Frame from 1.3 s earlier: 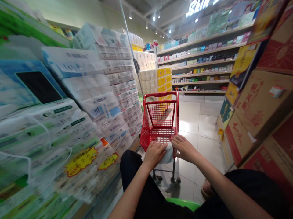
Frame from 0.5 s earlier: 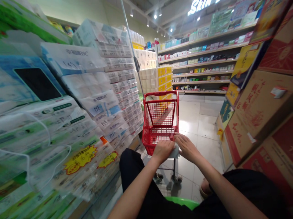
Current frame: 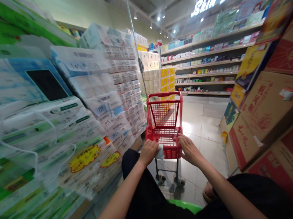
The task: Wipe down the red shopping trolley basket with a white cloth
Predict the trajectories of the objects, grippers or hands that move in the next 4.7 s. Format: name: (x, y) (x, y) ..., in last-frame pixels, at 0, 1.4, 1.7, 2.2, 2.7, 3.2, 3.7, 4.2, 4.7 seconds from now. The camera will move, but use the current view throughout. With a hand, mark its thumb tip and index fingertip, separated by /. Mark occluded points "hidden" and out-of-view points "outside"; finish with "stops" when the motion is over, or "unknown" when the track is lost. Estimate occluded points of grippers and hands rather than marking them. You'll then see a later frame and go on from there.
white cloth: (159, 152) (172, 156) (167, 158) (179, 159) (171, 151) (176, 162) (161, 144) (175, 162) (170, 155)
left hand: (161, 148)/(159, 146) (175, 154)/(171, 150) (170, 156)/(168, 150) (183, 157)/(179, 152) (176, 150)/(172, 145) (180, 162)/(176, 154) (163, 137)/(162, 139) (181, 158)/(176, 155) (176, 158)/(169, 153)

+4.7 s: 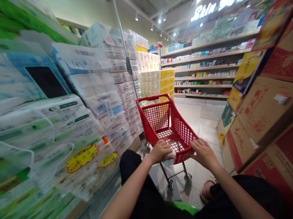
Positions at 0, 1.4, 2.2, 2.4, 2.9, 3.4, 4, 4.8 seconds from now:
red shopping trolley: (166, 129) (173, 127) (174, 127) (174, 127) (172, 126) (170, 128) (170, 127) (168, 129)
white cloth: (169, 156) (176, 153) (161, 151) (171, 155) (172, 153) (170, 154) (184, 140) (180, 137)
left hand: (175, 158)/(169, 154) (177, 149)/(175, 147) (162, 147)/(161, 145) (172, 150)/(170, 148) (168, 143)/(170, 140) (166, 146)/(167, 145) (166, 147)/(165, 151) (161, 149)/(160, 154)
right hand: (188, 151)/(190, 147) (181, 150)/(177, 143) (180, 153)/(179, 147) (181, 152)/(177, 145) (176, 145)/(172, 140) (170, 151)/(171, 150) (185, 138)/(180, 136) (183, 139)/(178, 136)

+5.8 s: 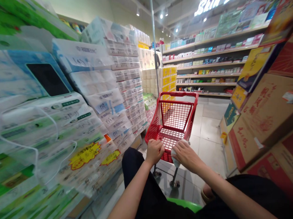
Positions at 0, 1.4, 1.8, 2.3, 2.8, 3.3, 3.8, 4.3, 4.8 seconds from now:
white cloth: (176, 156) (191, 140) (183, 144) (183, 153) (184, 146) (185, 139) (186, 144) (184, 143) (190, 132)
left hand: (163, 146)/(163, 150) (176, 149)/(174, 151) (176, 148)/(175, 150) (176, 149)/(175, 151) (171, 148)/(169, 151) (167, 150)/(165, 153) (167, 152)/(164, 155) (167, 152)/(162, 155) (169, 157)/(163, 159)
right hand: (173, 154)/(175, 152) (197, 135)/(197, 133) (183, 151)/(183, 150) (183, 156)/(182, 150) unknown

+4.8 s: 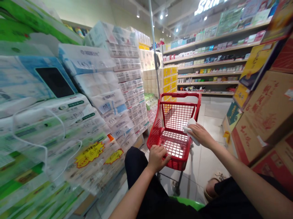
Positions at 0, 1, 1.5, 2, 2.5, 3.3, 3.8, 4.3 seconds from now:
red shopping trolley: (174, 130) (175, 128) (179, 126) stops
white cloth: (191, 130) (190, 140) (201, 139) (187, 149) (181, 147) (176, 149) (177, 150) (172, 146)
left hand: (171, 155)/(165, 157) (180, 154)/(175, 154) (175, 151)/(173, 146) (178, 152)/(178, 147) (176, 151)/(177, 146) (174, 152)/(177, 143) (169, 144)/(168, 138) (187, 155)/(188, 149)
right hand: (188, 132)/(186, 129) (188, 146)/(186, 144) (200, 146)/(197, 142) (188, 151)/(186, 147) (180, 151)/(177, 146) (177, 152)/(174, 145) (188, 149)/(186, 141) (194, 147)/(194, 150)

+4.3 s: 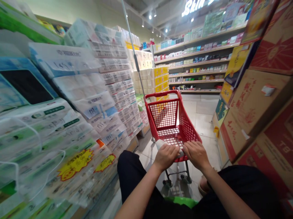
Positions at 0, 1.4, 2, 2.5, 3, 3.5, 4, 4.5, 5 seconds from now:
white cloth: (164, 147) (158, 133) (166, 154) (159, 139) (159, 141) (165, 150) (163, 150) (162, 150) (154, 147)
left hand: (179, 155)/(179, 149) (161, 133)/(163, 134) (166, 149)/(167, 146) (160, 136)/(162, 136) (159, 134)/(161, 135) (163, 144)/(165, 145) (182, 148)/(180, 148) (164, 155)/(163, 149) (152, 142)/(155, 142)
right hand: (185, 147)/(185, 150) (182, 150)/(187, 150) (181, 150)/(186, 149) (178, 151)/(183, 149) (180, 152)/(185, 151) (177, 150)/(181, 149) (182, 149)/(181, 148) (174, 155)/(178, 152) (173, 155)/(169, 148)

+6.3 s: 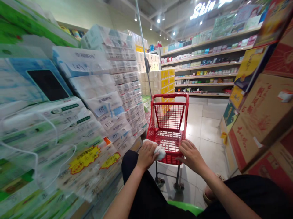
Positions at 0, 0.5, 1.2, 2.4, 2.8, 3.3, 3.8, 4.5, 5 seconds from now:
red shopping trolley: (168, 129) (169, 129) (179, 129) stops
white cloth: (157, 150) (165, 153) (161, 147) (164, 147) (181, 148) (182, 143) (188, 135) (187, 137) (184, 150)
left hand: (159, 153)/(158, 147) (166, 148)/(165, 147) (163, 149)/(163, 144) (162, 146)/(164, 140) (164, 145)/(165, 149) (170, 150)/(165, 147) (169, 151)/(165, 150) (170, 153)/(166, 149) (173, 153)/(169, 147)
right hand: (178, 156)/(178, 150) (177, 155)/(176, 151) (179, 156)/(181, 153) (168, 151)/(165, 146) (184, 150)/(179, 146) (183, 148)/(179, 144) (190, 139)/(186, 135) (189, 142)/(185, 138) (180, 156)/(177, 151)

